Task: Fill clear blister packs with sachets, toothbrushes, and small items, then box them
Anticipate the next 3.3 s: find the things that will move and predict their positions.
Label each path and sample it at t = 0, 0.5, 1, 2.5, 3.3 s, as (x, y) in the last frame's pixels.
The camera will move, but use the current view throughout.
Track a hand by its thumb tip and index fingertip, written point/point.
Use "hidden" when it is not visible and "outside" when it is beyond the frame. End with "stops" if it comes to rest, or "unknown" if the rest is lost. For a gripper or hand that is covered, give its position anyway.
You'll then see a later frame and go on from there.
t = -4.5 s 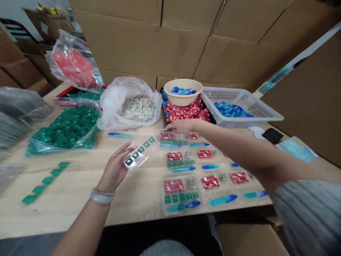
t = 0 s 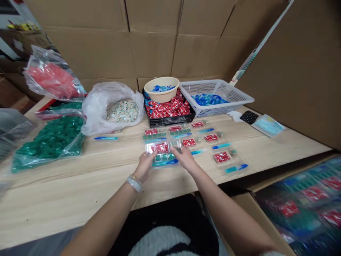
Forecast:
blister pack with red sachet and toothbrush: (163, 153) (153, 141) (144, 143) (153, 136) (155, 130)
blister pack with red sachet and toothbrush: (164, 159) (155, 149) (146, 154) hidden hidden
blister pack with red sachet and toothbrush: (155, 134) (150, 145) (146, 156) hidden hidden
left hand: (159, 153)/(160, 150) (147, 135)/(148, 131) (138, 131)/(142, 131) (151, 132)/(151, 132) (151, 124)/(154, 125)

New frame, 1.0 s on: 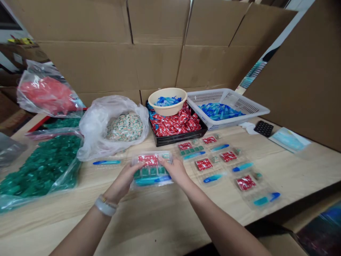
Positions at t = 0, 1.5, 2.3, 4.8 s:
blister pack with red sachet and toothbrush: (152, 169) (165, 160) (165, 151) (165, 152)
left hand: (147, 160)/(151, 157) (162, 157)/(161, 156) (161, 146)/(164, 146) (175, 209)/(184, 201)
right hand: (160, 157)/(162, 157) (168, 146)/(170, 145) (173, 153)/(167, 153) unknown

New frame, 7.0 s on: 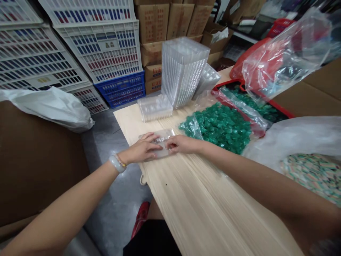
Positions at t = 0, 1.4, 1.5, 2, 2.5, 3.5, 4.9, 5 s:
small stack of clear plastic inserts: (159, 144) (193, 192) (190, 190) (185, 180) (197, 183) (184, 172) (191, 172) (192, 175)
clear plastic insert: hidden (261, 208) (274, 212) stops
clear plastic insert: hidden hidden hidden hidden (240, 223) (260, 240) stops
clear plastic insert: hidden hidden hidden hidden hidden hidden (193, 246) (194, 236)
left hand: (157, 157)/(162, 150) (182, 205)/(189, 185) (180, 204)/(188, 185) (180, 196)/(187, 181) (195, 207)/(193, 165) (187, 187)/(192, 169) (193, 195)/(192, 178) (192, 192)/(192, 176)
right hand: (172, 153)/(169, 151) (243, 229)/(238, 217) (206, 217)/(205, 204) (190, 196)/(185, 192) outside (196, 184)/(195, 184) (205, 237)/(205, 228) (203, 204)/(202, 198)

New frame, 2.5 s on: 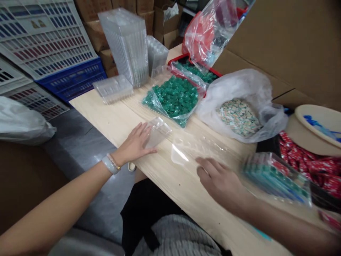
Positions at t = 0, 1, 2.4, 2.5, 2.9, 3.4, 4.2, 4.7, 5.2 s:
small stack of clear plastic inserts: (155, 133) (151, 135) (156, 133) (157, 135) (158, 135) (153, 135) (148, 132) (124, 130) (114, 123)
clear plastic insert: (189, 151) (206, 160) stops
clear plastic insert: hidden hidden (162, 176) (162, 170) (162, 170) (162, 170) (162, 170) (162, 170) (167, 169)
left hand: (157, 150)/(153, 125) (154, 143)/(156, 130) (158, 147)/(158, 137) (157, 145)/(158, 136) (155, 144)/(158, 136) (149, 139)/(151, 138) (148, 133)/(149, 135) (124, 128)/(123, 130) (160, 176)/(162, 160)
right hand: (200, 175)/(195, 174) (160, 139)/(160, 141) (169, 167)/(169, 163) (166, 149)/(166, 147) (163, 144)/(163, 143) (160, 146)/(156, 145) (157, 139)/(156, 139) (157, 138)/(155, 139) (181, 124)/(179, 127)

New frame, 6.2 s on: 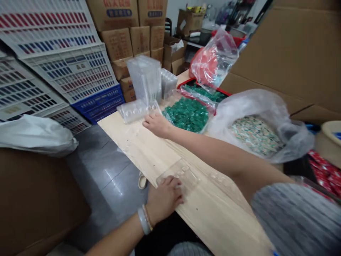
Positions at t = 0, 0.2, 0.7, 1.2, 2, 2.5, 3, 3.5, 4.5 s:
small stack of clear plastic inserts: (133, 142) (133, 142) (133, 142) (133, 142) (141, 141) (143, 144) stops
clear plastic insert: (179, 178) (178, 176) (177, 176) (181, 159) (200, 200) (198, 193) hidden hidden hidden
clear plastic insert: hidden hidden hidden hidden hidden (134, 106) (163, 92) (184, 156) (191, 173)
left hand: (185, 201)/(182, 198) (182, 199)/(181, 196) (182, 194)/(184, 190) (188, 170)/(186, 175) (150, 151)/(149, 142) (139, 117)/(138, 114) (165, 99)/(162, 101) (193, 146)/(186, 149) (201, 160)/(193, 161)
right hand: (149, 126)/(146, 126) (150, 129)/(148, 129) (136, 112)/(134, 113) (187, 167)/(185, 159) (219, 202)/(214, 188) (174, 173)/(176, 176) (172, 172)/(175, 174) (175, 175)/(174, 172) (192, 171)/(186, 164)

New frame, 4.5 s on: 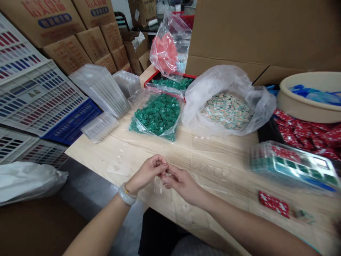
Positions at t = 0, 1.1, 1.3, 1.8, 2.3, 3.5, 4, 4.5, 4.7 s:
clear plastic insert: hidden (173, 196) (173, 185) (173, 185) (173, 185) (173, 185) (173, 185) hidden hidden
clear plastic insert: (163, 181) (151, 158) (148, 159) hidden hidden hidden hidden hidden hidden
left hand: (168, 165)/(165, 166) (163, 162)/(164, 158) (170, 162)/(172, 155) (162, 125)/(162, 125) (155, 118)/(154, 118) (166, 113)/(166, 113) (163, 113)/(161, 115) (158, 108)/(160, 108) (157, 102)/(157, 109)
right hand: (163, 179)/(159, 172) (179, 198)/(173, 180) (199, 159)/(198, 151) (173, 121)/(169, 119) (161, 114)/(160, 114) (167, 115)/(168, 112) (174, 110)/(173, 107) (189, 71)/(190, 70) (188, 74)/(189, 73)

